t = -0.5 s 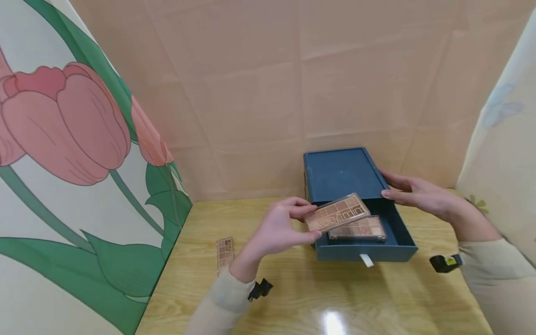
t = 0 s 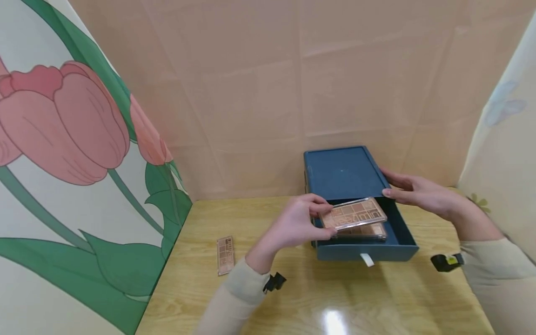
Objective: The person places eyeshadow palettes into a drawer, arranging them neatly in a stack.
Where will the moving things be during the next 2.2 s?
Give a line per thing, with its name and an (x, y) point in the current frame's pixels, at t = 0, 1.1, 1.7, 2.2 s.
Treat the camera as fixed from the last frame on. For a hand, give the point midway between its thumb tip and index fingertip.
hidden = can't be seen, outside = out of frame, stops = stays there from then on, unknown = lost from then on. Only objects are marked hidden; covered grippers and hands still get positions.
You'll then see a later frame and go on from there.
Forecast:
eyeshadow palette with clear lid: (353, 215) (358, 225) stops
left hand: (345, 222) (354, 229) (353, 221) (298, 222)

